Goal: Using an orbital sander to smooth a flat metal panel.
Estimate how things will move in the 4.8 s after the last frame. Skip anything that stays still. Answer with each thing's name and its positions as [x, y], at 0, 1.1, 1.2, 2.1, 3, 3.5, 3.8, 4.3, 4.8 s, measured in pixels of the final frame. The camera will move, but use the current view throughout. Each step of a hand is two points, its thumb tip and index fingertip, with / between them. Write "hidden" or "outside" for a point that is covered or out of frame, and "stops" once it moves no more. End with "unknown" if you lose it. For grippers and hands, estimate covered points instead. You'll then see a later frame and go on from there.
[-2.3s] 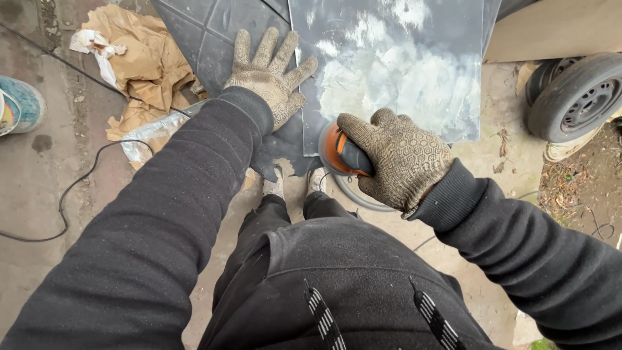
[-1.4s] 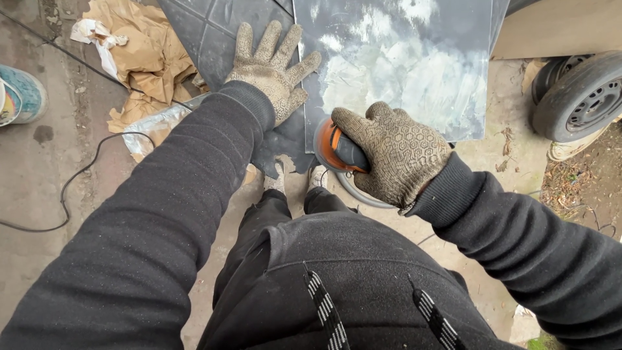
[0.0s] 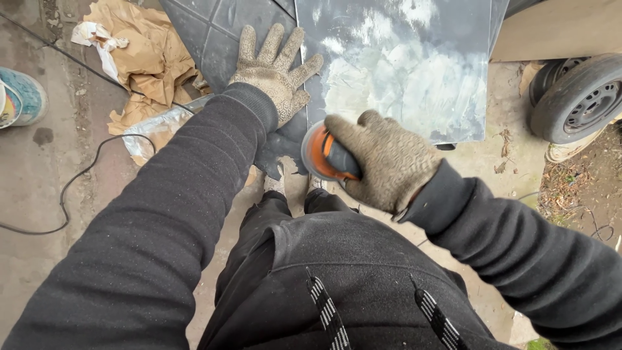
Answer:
orange and grey orbital sander: [330, 154] [347, 146] [348, 148] [358, 149] [351, 151] [391, 108] [396, 87] stops
left hand: [306, 93]/[318, 57] [305, 92]/[317, 55] [305, 91]/[317, 54] [305, 91]/[318, 55] [307, 91]/[320, 55] [323, 121]/[318, 69] [326, 158]/[322, 102] [311, 155]/[331, 129] [309, 144]/[326, 142]
right hand: [349, 183]/[332, 114] [362, 180]/[339, 115] [364, 180]/[342, 113] [378, 178]/[360, 110] [375, 179]/[357, 113] [394, 130]/[409, 57] [396, 102]/[416, 27] [396, 103]/[418, 28] [389, 102]/[410, 28]

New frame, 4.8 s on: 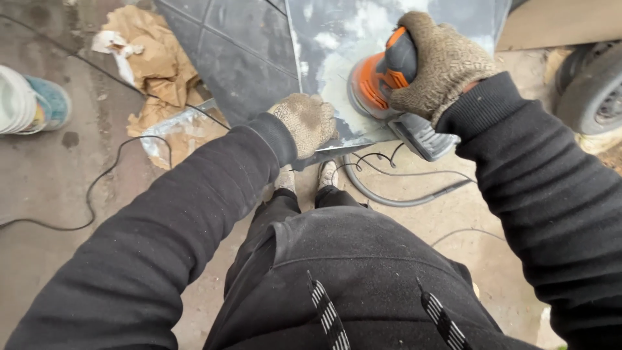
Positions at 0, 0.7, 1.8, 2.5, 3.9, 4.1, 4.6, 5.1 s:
orange and grey orbital sander: [391, 86] [381, 90] [332, 82] [327, 82] [321, 95] [329, 116] [420, 83] [370, 92]
grey metal panel with filler patches: [394, 41] [393, 55] stops
left hand: [311, 142]/[328, 140] [314, 127]/[298, 66] [296, 77]/[305, 36] [290, 71]/[305, 43] [290, 74]/[305, 45] [290, 71]/[305, 45] [293, 71]/[303, 43] [329, 70]/[316, 40]
right hand: [387, 98]/[406, 23] [381, 103]/[395, 38] [335, 94]/[344, 44] [332, 92]/[336, 35] [326, 112]/[326, 59] [342, 142]/[334, 83] [412, 85]/[441, 37] [373, 61]/[406, 30]

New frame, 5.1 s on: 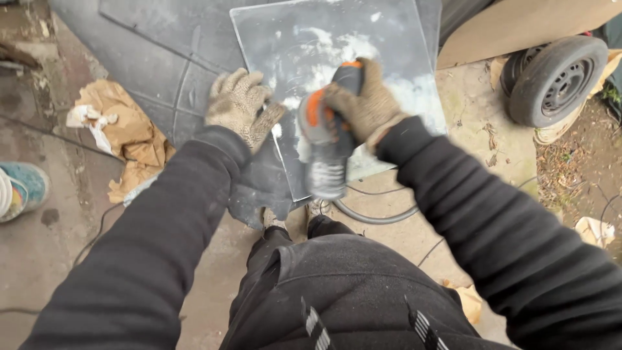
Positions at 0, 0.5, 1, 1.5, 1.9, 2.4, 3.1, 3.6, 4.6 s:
orange and grey orbital sander: [328, 124] [345, 141] [377, 120] [384, 114] [425, 127] [461, 139] [455, 126] [454, 123] [448, 97]
grey metal panel with filler patches: [343, 91] [343, 91] [343, 91] [343, 91] [327, 93] [325, 94] [323, 94] [324, 92] [329, 90]
left hand: [288, 112]/[273, 87] [381, 109]/[359, 78] [393, 78]/[375, 63] [333, 104]/[316, 82] [311, 121]/[285, 78] stops
right hand: [325, 99]/[348, 67] [391, 128]/[375, 124] [416, 147]/[435, 105] [386, 130]/[387, 86] [427, 135]/[425, 87] [463, 147]/[483, 102] [459, 127]/[484, 84] [462, 125]/[484, 88] [451, 93]/[480, 53]

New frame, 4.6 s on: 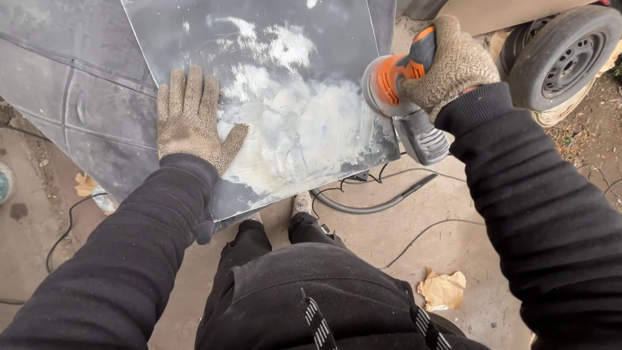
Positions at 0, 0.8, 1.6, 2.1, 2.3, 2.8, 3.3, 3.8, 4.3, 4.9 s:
orange and grey orbital sander: [400, 89] [400, 140] [378, 104] [378, 123] [367, 133] [372, 100] [367, 98] [357, 90] [363, 98] [355, 96]
grey metal panel with filler patches: [264, 84] [261, 83] [253, 83] [251, 85] [251, 83] [248, 84] [247, 85] [247, 83] [248, 80] [255, 87]
right hand: [403, 85]/[437, 32] [396, 148]/[427, 103] [376, 101]/[409, 46] [378, 126]/[412, 77] [367, 135]/[398, 84] [370, 97]/[402, 39] [366, 93]/[400, 28] [352, 80]/[379, 22] [358, 93]/[385, 40] [364, 87]/[379, 48]

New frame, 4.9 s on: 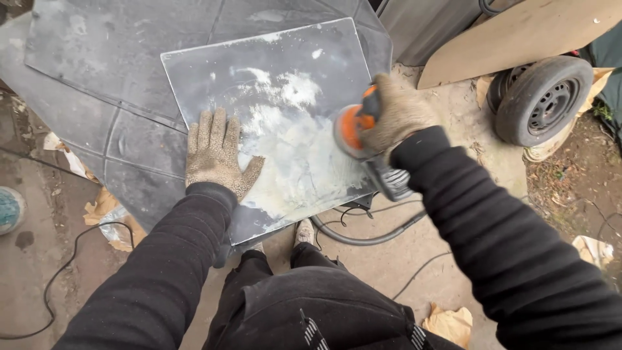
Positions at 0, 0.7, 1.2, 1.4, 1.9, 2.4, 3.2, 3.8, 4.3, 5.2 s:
orange and grey orbital sander: [363, 133] [382, 129] [383, 133] [364, 139] [377, 154] [374, 145] [386, 145] [380, 133] [387, 134] [388, 130]
grey metal panel with filler patches: [276, 124] [273, 129] [277, 127] [275, 127] [271, 118] [270, 117] [270, 118] [271, 115] [266, 110] [266, 112]
right hand: [370, 126]/[381, 95] [385, 115]/[391, 69] [379, 124]/[383, 78] [368, 127]/[372, 87] [383, 140]/[393, 106] [374, 134]/[391, 102] [382, 133]/[402, 94] [378, 123]/[398, 81] [382, 137]/[403, 96] [384, 124]/[404, 89]

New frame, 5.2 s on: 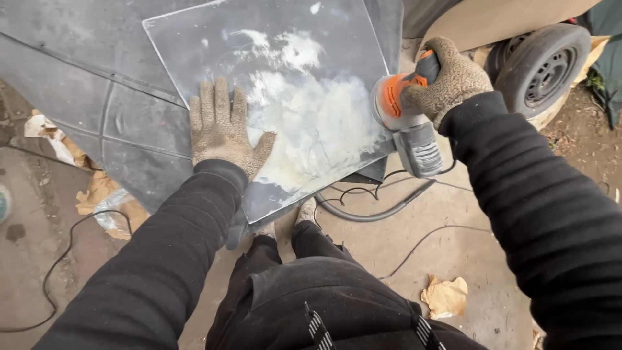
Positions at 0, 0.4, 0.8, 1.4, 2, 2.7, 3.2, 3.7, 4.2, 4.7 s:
orange and grey orbital sander: [406, 105] [388, 107] [405, 109] [408, 114] [402, 118] [402, 112] [407, 117] [394, 97] [387, 103] [403, 121]
left hand: [270, 134]/[235, 88] [269, 134]/[235, 86] [270, 134]/[237, 87] [271, 134]/[236, 86] [278, 142]/[241, 89] stops
right hand: [403, 99]/[423, 61] [395, 99]/[413, 50] [403, 108]/[422, 68] [408, 107]/[426, 68] [400, 110]/[419, 68] [401, 109]/[421, 68] [403, 108]/[423, 70] [390, 97]/[412, 44] [385, 94]/[406, 44] [401, 112]/[420, 68]

